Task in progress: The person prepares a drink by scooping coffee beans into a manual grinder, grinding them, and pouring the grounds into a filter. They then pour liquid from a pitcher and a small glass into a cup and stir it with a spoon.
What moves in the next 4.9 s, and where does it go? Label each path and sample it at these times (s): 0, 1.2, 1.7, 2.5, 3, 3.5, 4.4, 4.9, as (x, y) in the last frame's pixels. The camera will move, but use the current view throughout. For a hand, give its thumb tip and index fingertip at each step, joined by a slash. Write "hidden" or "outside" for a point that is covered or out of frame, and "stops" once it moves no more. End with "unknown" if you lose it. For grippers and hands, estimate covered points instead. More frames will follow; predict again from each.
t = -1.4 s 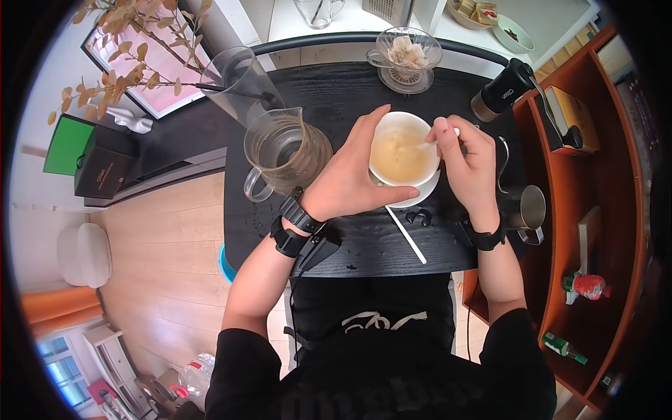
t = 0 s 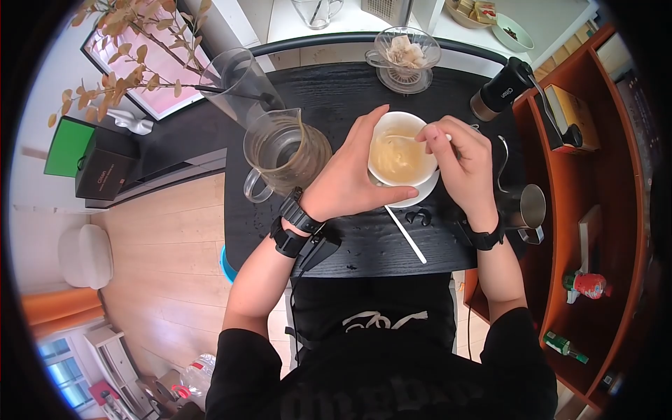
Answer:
white ceramic spoon: (416, 139) (415, 141) (420, 144) (427, 167) (453, 171) (481, 201) (435, 209) (435, 210)
right hand: (429, 130)/(428, 141) (429, 129)/(426, 140) (431, 128)/(428, 141) (454, 184)/(445, 179) (477, 194)/(470, 181) (506, 228)/(500, 212) (444, 236)/(454, 227) (456, 204)/(456, 199)

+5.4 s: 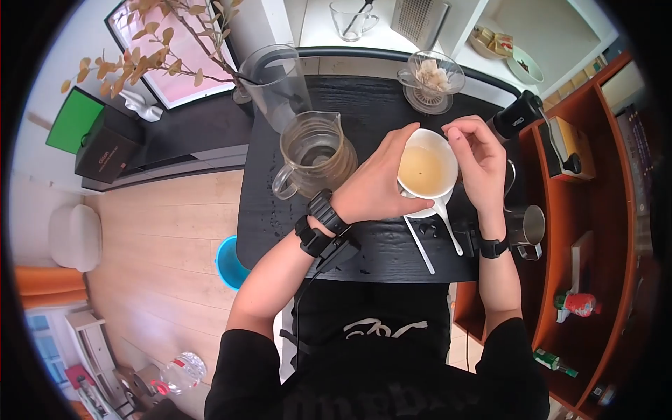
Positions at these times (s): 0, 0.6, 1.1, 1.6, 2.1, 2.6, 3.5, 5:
white ceramic cup: (426, 165) (420, 152) (428, 154) (428, 156) (429, 154) (425, 147) (437, 146) (433, 143)
left hand: (427, 204)/(418, 125) (427, 188)/(408, 114) (432, 195)/(413, 115) (422, 198)/(414, 117) (430, 196)/(413, 113) (432, 194)/(398, 103) (410, 183)/(401, 112) (393, 136)/(396, 159)
right hand: (451, 133)/(446, 130) (453, 145)/(458, 122) (427, 190)/(440, 114) (419, 198)/(437, 113) (422, 192)/(445, 109) (451, 191)/(443, 116) (423, 194)/(447, 116) (421, 179)/(453, 108)

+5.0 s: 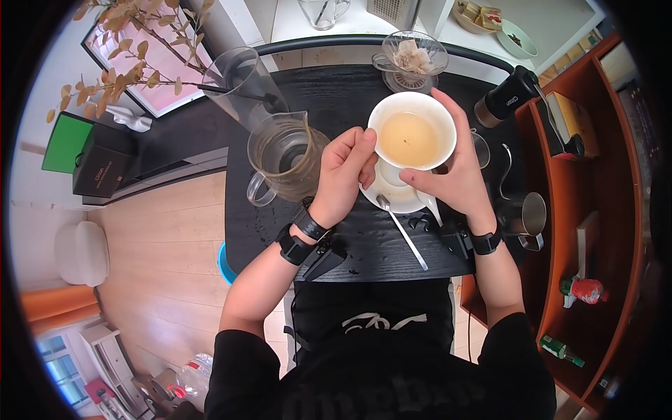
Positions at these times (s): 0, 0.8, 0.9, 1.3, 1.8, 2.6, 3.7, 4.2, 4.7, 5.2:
white ceramic cup: (412, 133) (410, 148) (410, 147) (410, 149) (408, 151) (409, 155) (409, 158) (403, 156) (403, 156) (407, 152)
left hand: (366, 131)/(372, 154) (374, 131)/(369, 162) (373, 131)/(370, 161) (375, 132)/(370, 161) (373, 134)/(369, 163) (381, 142)/(371, 150) (367, 148)/(352, 135) (355, 148)/(351, 139) stops
right hand: (401, 175)/(434, 92) (400, 181)/(423, 96) (401, 180)/(423, 97) (400, 180)/(421, 101) (399, 183)/(414, 105) (403, 190)/(411, 115) (404, 192)/(413, 119) (398, 192)/(410, 116) (398, 193)/(413, 105) (399, 186)/(417, 97)

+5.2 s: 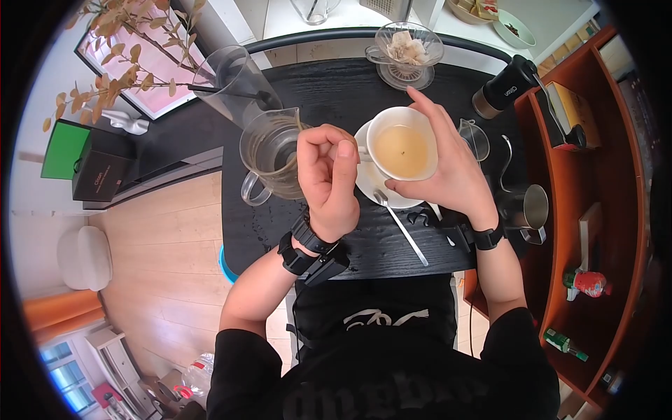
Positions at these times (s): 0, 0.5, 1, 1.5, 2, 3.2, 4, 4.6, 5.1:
left hand: (346, 145)/(343, 138) (342, 142)/(335, 135) (347, 135)/(349, 122) (346, 143)/(344, 124) (359, 165)/(351, 127) (364, 158)/(354, 126) (362, 150)/(351, 131) stops
right hand: (396, 181)/(411, 89) (394, 188)/(406, 94) (401, 150)/(417, 95) (394, 160)/(413, 96) (396, 186)/(411, 95) (397, 180)/(412, 95) (390, 190)/(404, 101) (395, 187)/(398, 105) (395, 188)/(388, 118)

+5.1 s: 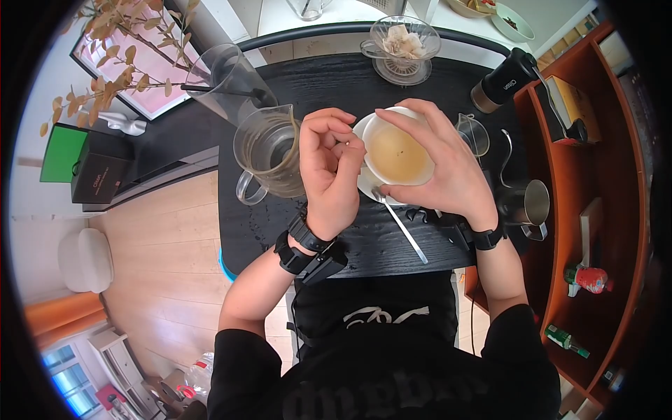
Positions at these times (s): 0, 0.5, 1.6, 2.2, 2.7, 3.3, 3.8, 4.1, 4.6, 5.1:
white ceramic cup: (398, 148) (396, 147) (402, 156) (404, 156) (407, 157) (406, 157) (409, 158) (407, 157) (400, 160) (395, 159)
white ceramic spoon: (438, 213) (438, 213) (438, 213) (438, 213) (438, 213) (438, 213) (436, 208) (448, 211) (430, 151) (434, 131)
left hand: (356, 142)/(344, 127) (357, 140)/(345, 127) (363, 159)/(352, 136) (377, 146)/(356, 127) (382, 166)/(361, 137) (411, 174)/(375, 107) (417, 197)/(403, 110) (417, 197)/(401, 107) (410, 200)/(392, 109) (409, 197)/(389, 108)
right hand: (393, 185)/(383, 113) (389, 185)/(396, 103) (394, 191)/(405, 103) (396, 190)/(405, 106) (396, 192)/(421, 89) (470, 122)/(487, 80) (447, 231)/(458, 223) (460, 230)/(468, 228) (445, 151)/(452, 155) (447, 123)/(443, 126)

